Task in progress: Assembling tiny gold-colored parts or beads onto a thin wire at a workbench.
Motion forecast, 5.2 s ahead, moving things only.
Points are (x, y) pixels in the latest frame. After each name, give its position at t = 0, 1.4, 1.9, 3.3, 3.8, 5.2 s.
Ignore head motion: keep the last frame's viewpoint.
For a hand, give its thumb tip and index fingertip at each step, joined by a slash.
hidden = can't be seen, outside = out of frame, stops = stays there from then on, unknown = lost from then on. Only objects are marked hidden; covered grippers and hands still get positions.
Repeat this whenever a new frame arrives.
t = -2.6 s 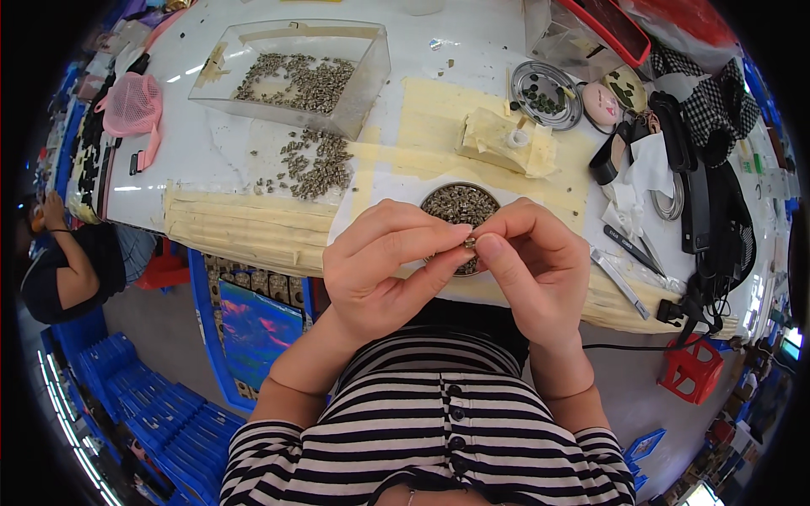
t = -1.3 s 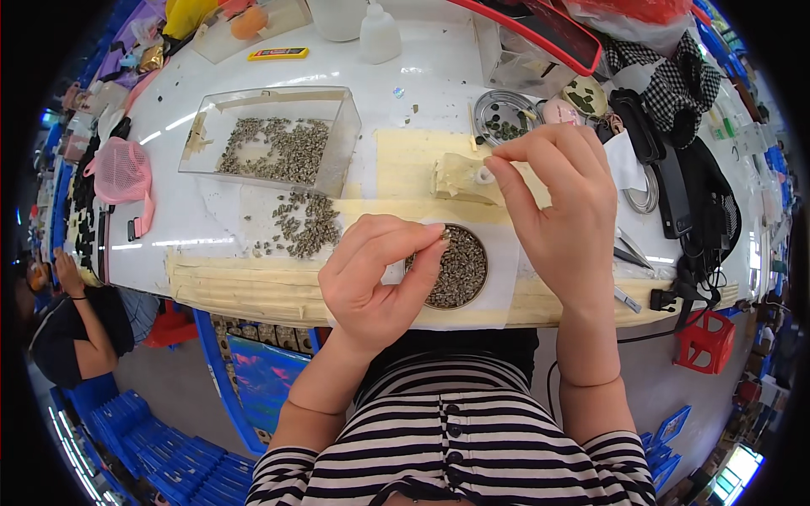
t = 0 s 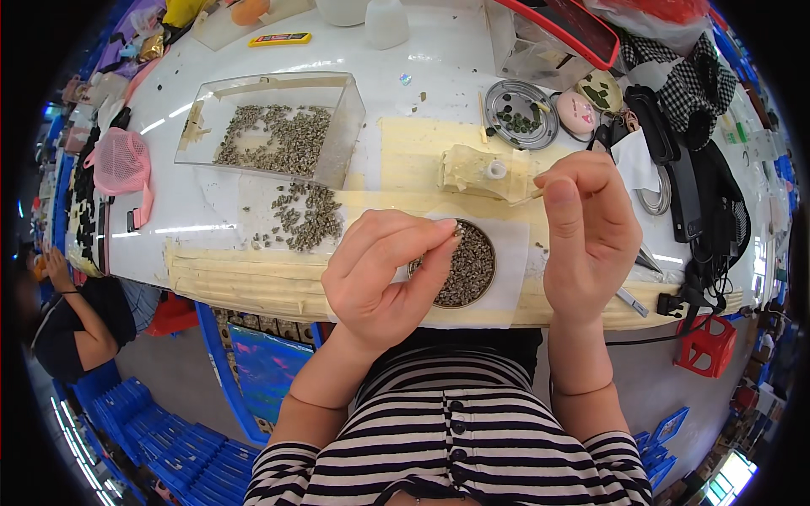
tiny gold metal part: (457, 231) (455, 240) (465, 246) (478, 243) (477, 246) (483, 251)
thin wire needle with taped handle: (529, 196) (497, 166) stops
left hand: (446, 236)/(445, 223) (445, 245)/(445, 233) (453, 251)/(458, 240) (463, 252)/(469, 237) (460, 253)/(468, 236) (462, 259)/(476, 243)
right hand: (532, 181)/(544, 186) (461, 256)/(454, 230) (469, 255)/(471, 238) (475, 256)/(484, 239) (470, 259)/(470, 233) (476, 266)/(475, 247)

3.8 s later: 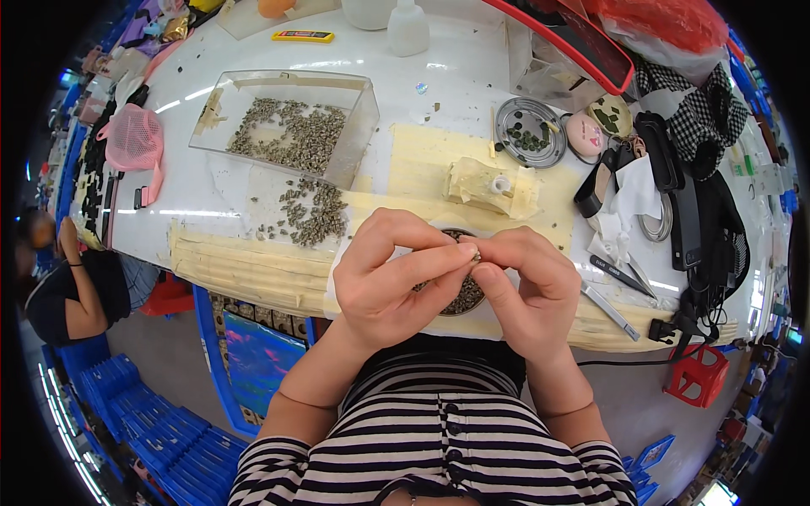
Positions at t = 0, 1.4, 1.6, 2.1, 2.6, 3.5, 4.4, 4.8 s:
left hand: (459, 262)/(468, 246) (460, 268)/(475, 253) (459, 269)/(476, 253) (461, 271)/(476, 257) (460, 267)/(471, 254) (462, 266)/(473, 256) (461, 264)/(471, 255) (463, 269)/(472, 264)
right hand: (468, 269)/(470, 244) (473, 276)/(473, 258) (475, 276)/(476, 261) (474, 276)/(481, 262) (480, 262)/(477, 258) stops

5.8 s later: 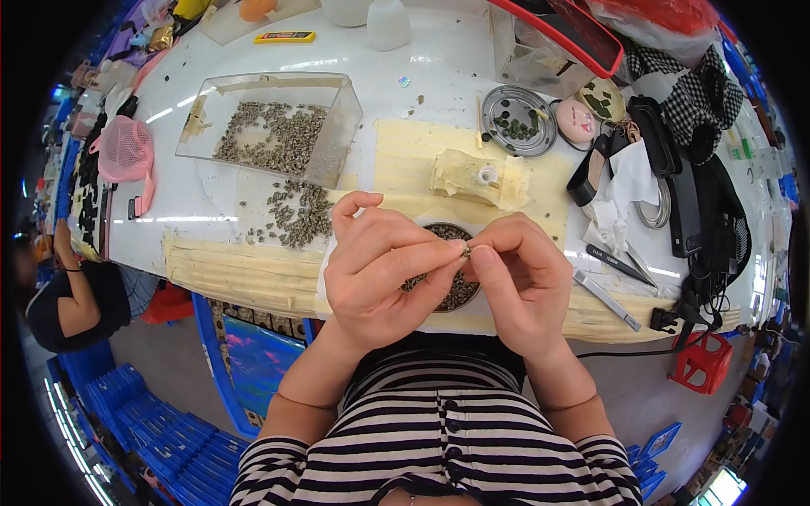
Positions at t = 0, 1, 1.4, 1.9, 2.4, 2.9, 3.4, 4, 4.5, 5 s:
tiny gold metal part: (466, 252) (463, 249) (463, 243) (463, 234) (466, 241) (450, 227) (479, 251) (467, 235) stops
left hand: (448, 257)/(456, 252) (454, 253)/(455, 247) (453, 248)/(453, 243) (451, 234)/(452, 231) (452, 244)/(456, 236) (445, 235)/(441, 224) (457, 254)/(461, 243) (452, 243)/(448, 233) stops
right hand: (471, 253)/(470, 250) (469, 246)/(467, 250) (473, 244)/(468, 249) (473, 247)/(470, 225) (465, 253)/(470, 232) (455, 256)/(455, 223) (470, 265)/(472, 247) (468, 255)/(468, 224) (470, 254)/(473, 223) (466, 253)/(466, 222)

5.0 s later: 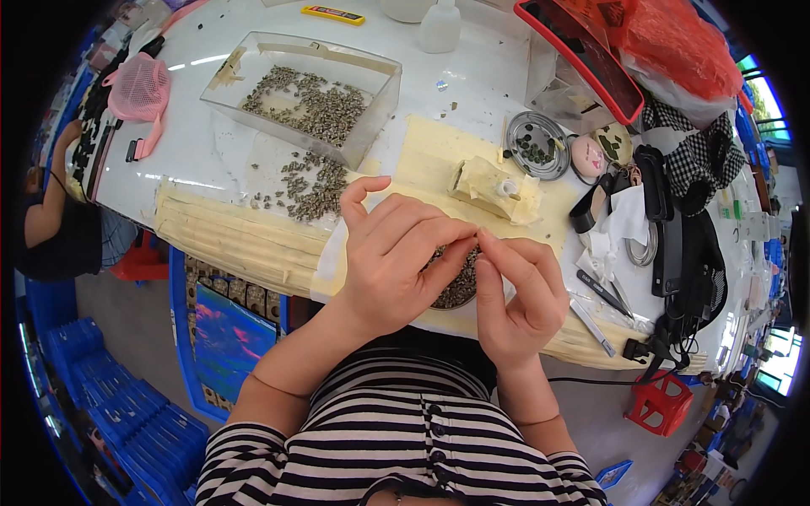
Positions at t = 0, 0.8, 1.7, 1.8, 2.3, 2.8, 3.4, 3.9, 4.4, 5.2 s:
tiny gold metal part: (478, 239) (479, 239) (479, 241) (478, 240) (481, 251) (488, 261) (484, 251) (480, 252) (470, 247) (465, 243)
left hand: (464, 240)/(464, 231) (461, 243)/(464, 236) (460, 247)/(463, 237) (457, 243)/(461, 235) (457, 251)/(468, 242) (468, 262)/(475, 250) (461, 255)/(469, 245) (455, 253)/(467, 245) (453, 249)/(460, 242) (450, 245)/(458, 240)
right hand: (474, 256)/(483, 226) (474, 263)/(482, 230) (471, 267)/(483, 229) (470, 267)/(481, 230) (473, 268)/(478, 234) (475, 274)/(487, 250) (472, 272)/(485, 240) (472, 267)/(484, 234) (474, 255)/(480, 238) (465, 252)/(474, 233)

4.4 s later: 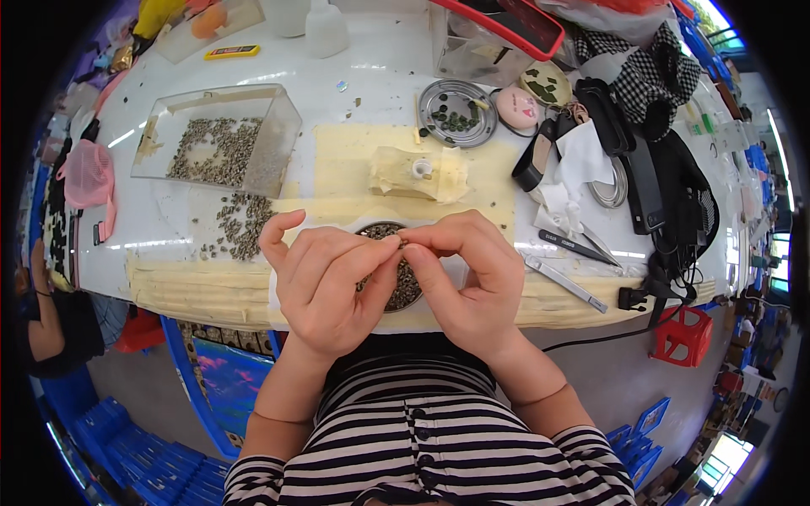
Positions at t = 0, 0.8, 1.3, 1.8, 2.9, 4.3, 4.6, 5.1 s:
tiny gold metal part: (402, 243) (396, 240) (393, 232) (395, 237) (401, 235) (232, 244) hidden hidden
tiny gold metal part: hidden hidden hidden hidden hidden hidden (235, 247) (297, 261)
left hand: (388, 249)/(388, 242) (385, 246)/(386, 240) (385, 239)/(382, 233) (387, 246)/(381, 241) (389, 242)/(384, 238) (237, 256)/(228, 245) (222, 258)/(219, 246) (292, 268)/(267, 247)
right hand: (410, 250)/(409, 231) (400, 250)/(401, 228) (401, 252)/(399, 222) (400, 254)/(397, 224) (406, 251)/(400, 220) (424, 250)/(417, 223) (415, 252)/(410, 226) (390, 265)/(385, 247)

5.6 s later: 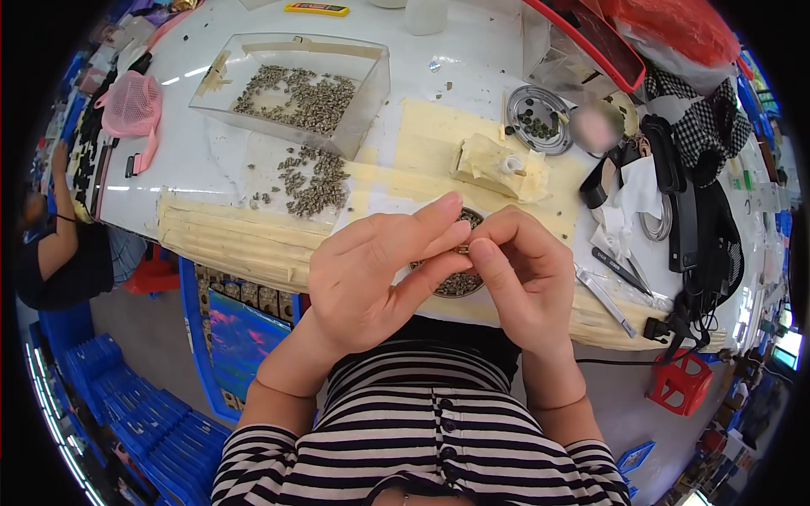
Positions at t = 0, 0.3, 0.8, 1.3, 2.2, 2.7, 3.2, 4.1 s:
thin wire needle with taped handle: (514, 161) (514, 161) (514, 161) (514, 161) (549, 185) (518, 210) (515, 210) (542, 193)
tiny gold metal part: (464, 249) (470, 248) (472, 237) (480, 242) (472, 215) (477, 221) stops
left hand: (456, 262)/(449, 194) (453, 256)/(456, 236) (450, 244)/(454, 229) (459, 249)/(465, 234) (458, 223)/(459, 211) (461, 230)/(462, 218) unknown
right hand: (468, 247)/(469, 249) (473, 246)/(475, 249) (484, 253)/(478, 229) (488, 247)/(480, 237) (552, 192)/(566, 183) (531, 202)/(542, 201) (528, 201)/(539, 201) (557, 191)/(565, 194)

